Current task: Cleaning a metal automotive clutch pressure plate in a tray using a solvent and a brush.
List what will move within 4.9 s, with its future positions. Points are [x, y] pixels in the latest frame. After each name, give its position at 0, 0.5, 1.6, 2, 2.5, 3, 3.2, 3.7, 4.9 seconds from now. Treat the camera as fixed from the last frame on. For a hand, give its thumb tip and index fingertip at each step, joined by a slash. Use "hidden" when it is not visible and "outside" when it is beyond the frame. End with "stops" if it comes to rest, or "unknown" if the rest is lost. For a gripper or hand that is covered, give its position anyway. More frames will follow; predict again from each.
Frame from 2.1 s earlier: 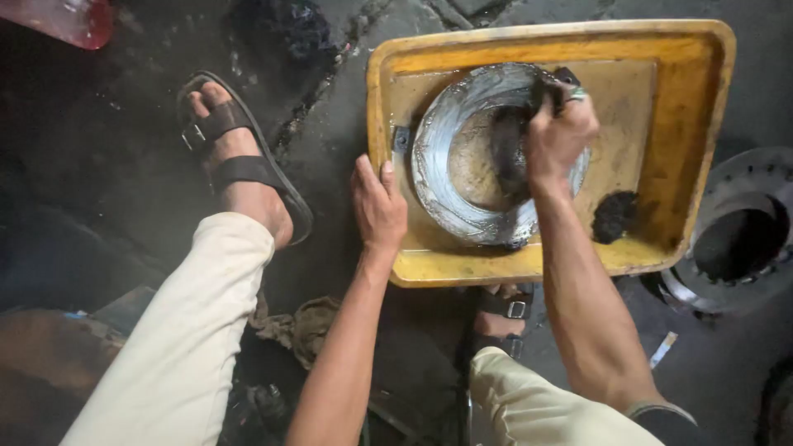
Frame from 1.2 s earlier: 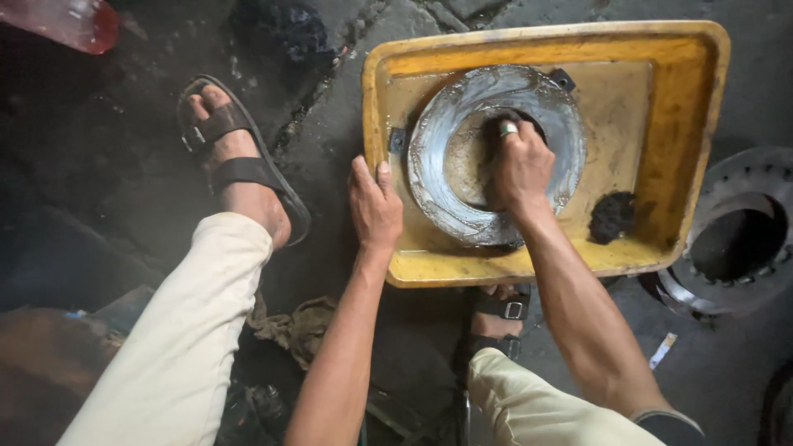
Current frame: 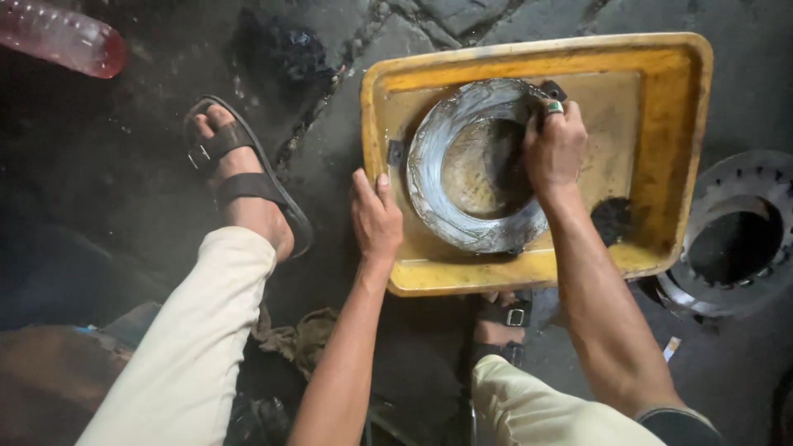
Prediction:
small dark scrubbing pad: [537, 111] [545, 100] [554, 97] [565, 106] [543, 85] [537, 76] [560, 87] [570, 101] [579, 167]
right hand: [535, 117]/[543, 104] [550, 105]/[549, 98] [562, 85]/[556, 87] [569, 96]/[570, 91] [549, 80]/[546, 77] [552, 75]/[537, 70] [558, 86]/[568, 82] [585, 94]/[569, 89] [574, 167]/[583, 159]

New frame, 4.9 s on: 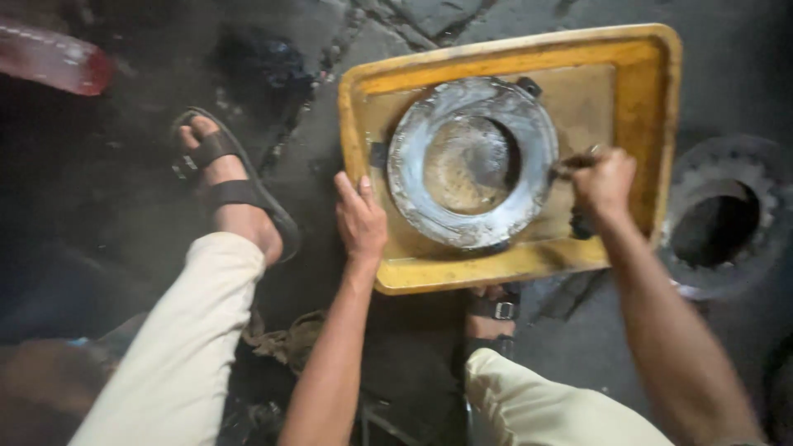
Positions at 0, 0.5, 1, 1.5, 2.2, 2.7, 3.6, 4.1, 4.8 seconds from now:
small dark scrubbing pad: [564, 166] [565, 145] [564, 129] [565, 154] [557, 164] [553, 156] [559, 180] [556, 207] [459, 235]
right hand: [559, 166]/[567, 158] [584, 139]/[584, 138] [587, 120]/[585, 129] [581, 142]/[578, 138] [566, 167]/[556, 158] [563, 150]/[555, 146] [554, 187]/[557, 180] [552, 211]/[560, 204] [467, 245]/[461, 230]

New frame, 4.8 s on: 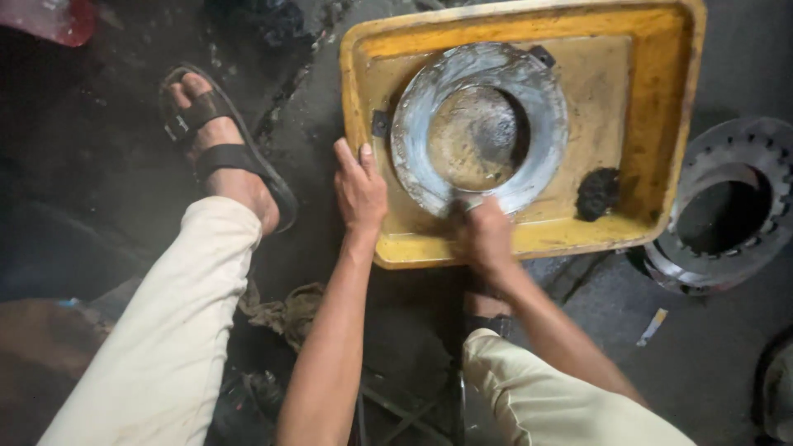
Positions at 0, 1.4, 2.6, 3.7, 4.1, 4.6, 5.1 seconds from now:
small dark scrubbing pad: [458, 208] [467, 197] [454, 191] [453, 193] [425, 167] [413, 122] [423, 98]
right hand: [466, 219]/[461, 203] [486, 224]/[465, 209] [474, 206]/[453, 190] [470, 219]/[457, 208] [436, 190]/[424, 181] [416, 162]/[406, 149] [423, 112]/[410, 102]

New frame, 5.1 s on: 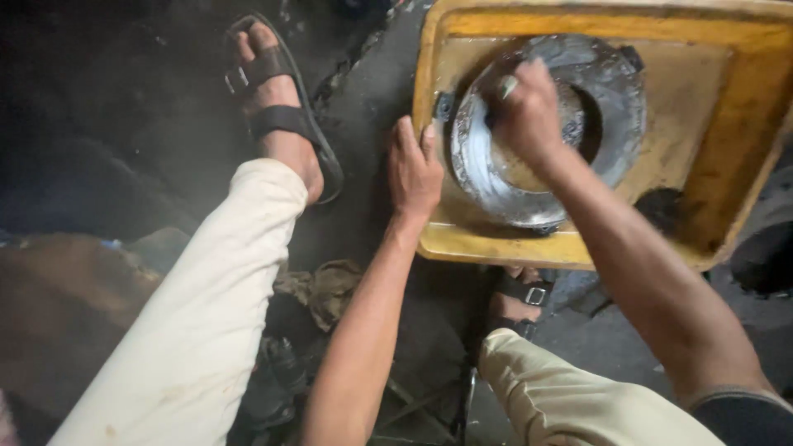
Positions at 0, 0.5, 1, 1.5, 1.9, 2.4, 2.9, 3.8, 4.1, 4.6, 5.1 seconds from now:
small dark scrubbing pad: [498, 89] [487, 116] [511, 73] [473, 106] [481, 100] [468, 123] [486, 118] [607, 66] [560, 57] [633, 72] [624, 86]
right hand: [494, 104]/[484, 91] [484, 123]/[475, 127] [510, 81]/[507, 80] [482, 109]/[471, 103] [482, 102]/[472, 104] [481, 130]/[468, 125] [495, 133]/[482, 117] [588, 66]/[589, 61] [568, 64]/[569, 50] [629, 60]/[638, 53] [635, 101]/[628, 88]

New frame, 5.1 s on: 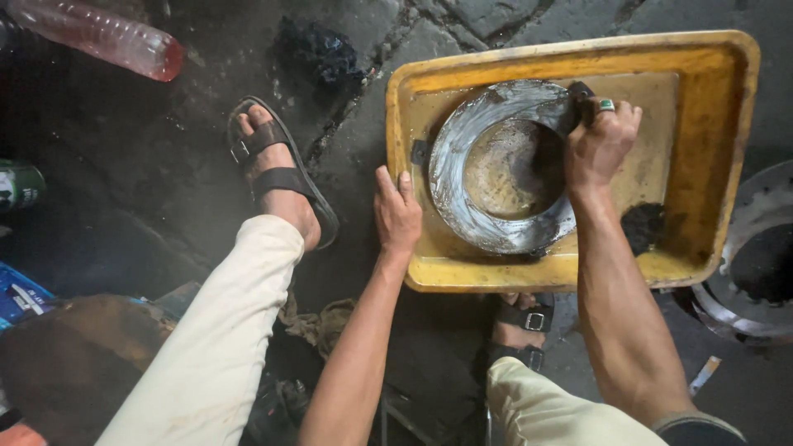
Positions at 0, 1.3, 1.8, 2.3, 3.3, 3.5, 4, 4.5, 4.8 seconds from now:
small dark scrubbing pad: [582, 107] [565, 121] [583, 148] [588, 166] [583, 178] [554, 216] [554, 177] stops
right hand: [596, 118]/[586, 108] [567, 128]/[561, 119] [584, 158]/[582, 144] [587, 169]/[587, 154] [581, 183]/[580, 168] [562, 236]/[549, 217] [565, 192]/[566, 189] [562, 206]/[565, 208] [569, 204]/[567, 201]

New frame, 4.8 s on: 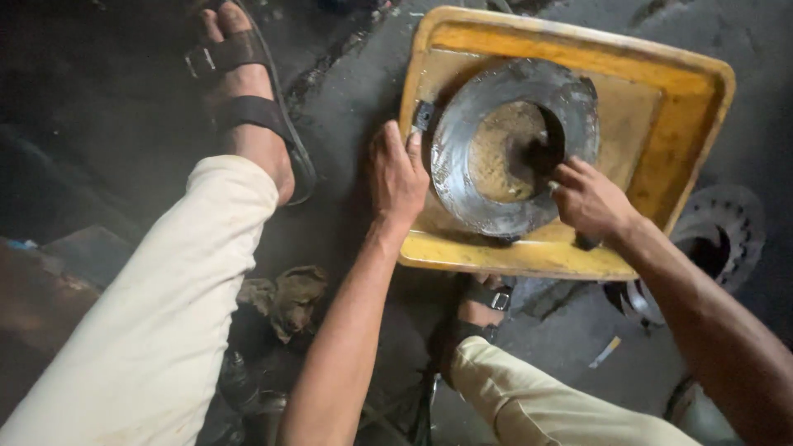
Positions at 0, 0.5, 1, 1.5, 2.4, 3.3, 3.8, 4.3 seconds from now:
small dark scrubbing pad: [549, 177] [523, 197] [519, 199] [537, 194] [550, 193] [567, 195] [562, 192] [600, 189]
right hand: [563, 207]/[562, 204] [546, 205]/[536, 204] [526, 216]/[517, 203] [536, 212]/[526, 204] [552, 192]/[549, 189] [568, 198]/[562, 188] [574, 211]/[553, 189] [602, 199]/[588, 186]

